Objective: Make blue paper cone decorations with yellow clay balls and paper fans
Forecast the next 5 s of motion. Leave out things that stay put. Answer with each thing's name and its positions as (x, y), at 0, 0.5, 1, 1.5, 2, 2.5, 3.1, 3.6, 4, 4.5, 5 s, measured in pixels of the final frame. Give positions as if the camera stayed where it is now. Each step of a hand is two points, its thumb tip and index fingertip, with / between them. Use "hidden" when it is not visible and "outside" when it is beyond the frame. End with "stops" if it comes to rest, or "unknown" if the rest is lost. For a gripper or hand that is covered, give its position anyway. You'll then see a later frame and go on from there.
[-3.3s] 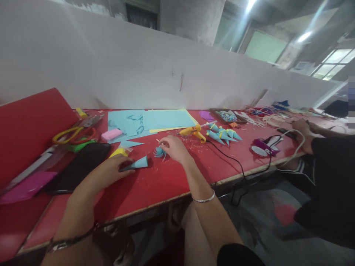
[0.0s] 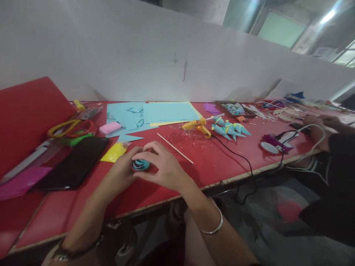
curled blue paper fan: (141, 164) (140, 161) (141, 162) (142, 162) (140, 161) (145, 153) (148, 149) (144, 151) (148, 153) stops
left hand: (145, 166)/(147, 159) (141, 162)/(145, 148) (139, 165)/(140, 135) (142, 163)/(142, 132) (140, 164)/(142, 134) (144, 161)/(145, 151) (145, 153)/(147, 147) (142, 148)/(143, 147) (145, 152)/(146, 145) (146, 156)/(149, 147) (143, 150)/(145, 146)
right hand: (134, 173)/(133, 161) (134, 168)/(132, 157) (137, 170)/(131, 158) (139, 170)/(133, 156) (136, 168)/(130, 158) (141, 161)/(139, 151) (146, 156)/(142, 146) (135, 169)/(136, 139) (138, 164)/(139, 150) (141, 160)/(141, 151) (138, 166)/(138, 148)

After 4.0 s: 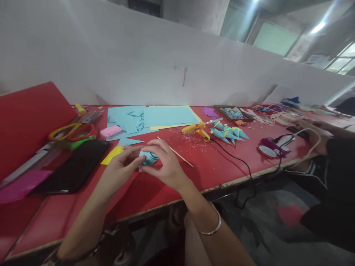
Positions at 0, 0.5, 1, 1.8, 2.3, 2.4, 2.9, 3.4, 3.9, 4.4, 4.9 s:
curled blue paper fan: (149, 157) (150, 157) (148, 157) (152, 155) (149, 156) (144, 156) (136, 163) (144, 162) (148, 163) (151, 164) (154, 164)
left hand: (146, 156)/(146, 149) (147, 159)/(150, 151) (144, 154)/(146, 150) (148, 157)/(148, 153) (145, 157)/(144, 153) (142, 155)/(141, 152) (142, 155)/(140, 158) (142, 158)/(145, 157) (143, 159)/(145, 159) (146, 163)/(145, 163) (147, 163)/(146, 167)
right hand: (139, 167)/(140, 153) (142, 163)/(142, 155) (139, 170)/(140, 152) (147, 161)/(145, 152) (142, 164)/(140, 152) (139, 165)/(137, 149) (129, 172)/(129, 149) (137, 171)/(132, 158) (140, 169)/(134, 159) (143, 171)/(140, 163) (146, 168)/(141, 161)

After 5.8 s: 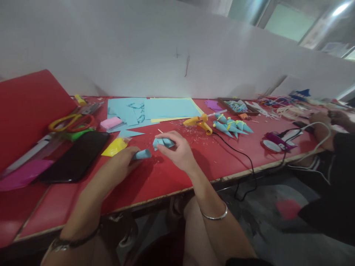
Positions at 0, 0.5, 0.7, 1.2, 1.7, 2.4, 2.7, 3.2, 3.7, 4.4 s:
blue paper cone: (141, 155) (142, 147) (142, 147) (142, 149) (143, 150) (142, 157) (142, 157) (142, 152) (142, 151) (143, 155)
curled blue paper fan: (163, 143) (158, 143) (158, 143) (157, 145) (157, 147) (157, 150) (157, 151) (154, 147) (154, 146) (151, 149)
left hand: (142, 158)/(140, 162) (145, 151)/(144, 150) (144, 151)/(144, 150) (145, 151)/(144, 151) (144, 151)/(143, 149) (148, 161)/(144, 159) (146, 159)/(143, 157) (146, 154)/(142, 151) (146, 154)/(143, 151) (150, 155)/(149, 155)
right hand: (156, 146)/(155, 139) (155, 144)/(155, 136) (154, 144)/(154, 138) (152, 148)/(151, 142) (152, 147)/(152, 149) (150, 151)/(149, 152) (148, 152)/(147, 154) (148, 149)/(146, 147) (149, 148)/(146, 146) (146, 152)/(143, 146)

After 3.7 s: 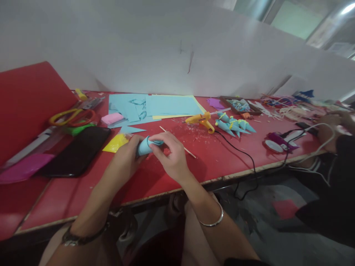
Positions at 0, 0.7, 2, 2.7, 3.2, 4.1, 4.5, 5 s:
blue paper cone: (144, 148) (145, 151) (150, 149) (151, 145) (153, 144) (159, 146) stops
curled blue paper fan: (156, 143) (152, 145) (140, 146) (136, 142) (140, 140) (150, 143) (150, 142) (153, 144)
left hand: (147, 151)/(144, 148) (152, 152)/(150, 152) (148, 154)/(150, 140) (138, 140)/(139, 139) (138, 144)/(144, 138) (154, 150)/(149, 135) (152, 149)/(150, 147) (152, 151)/(152, 152)
right hand: (151, 144)/(148, 142) (148, 148)/(145, 142) (148, 155)/(147, 150) (148, 151)/(149, 144) (147, 150)/(147, 144) (151, 151)/(150, 134) (151, 150)/(151, 133) (150, 152)/(150, 138)

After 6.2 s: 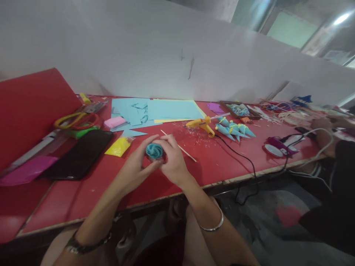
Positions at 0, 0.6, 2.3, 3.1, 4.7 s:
blue paper cone: (155, 154) (145, 152) (143, 161) (159, 151) (164, 148)
curled blue paper fan: (154, 151) (146, 150) (145, 158) (166, 137) (159, 145)
bag of yellow clay: (118, 147) (118, 147) (118, 147) (118, 147) (127, 147)
left hand: (160, 157)/(159, 135) (146, 154)/(154, 145) (158, 159)/(149, 133) (165, 161)/(162, 174) (132, 151)/(131, 134)
right hand: (154, 157)/(148, 145) (149, 159)/(146, 144) (135, 167)/(138, 154) (158, 145)/(149, 147) (165, 149)/(169, 136)

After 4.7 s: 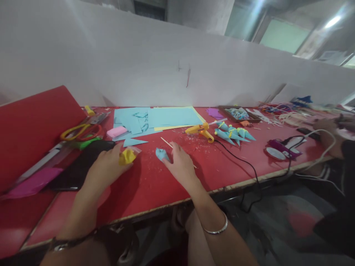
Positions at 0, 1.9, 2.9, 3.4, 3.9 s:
bag of yellow clay: (128, 156) (143, 162) (142, 168) (146, 163) (148, 160)
left hand: (134, 159)/(132, 143) (150, 165)/(147, 144) (148, 167)/(153, 146) (157, 164)/(154, 148) (155, 163)/(153, 151)
right hand: (165, 157)/(169, 144) (147, 162)/(141, 155) (142, 171)/(146, 171) (150, 159)/(151, 167) (158, 149)/(158, 155)

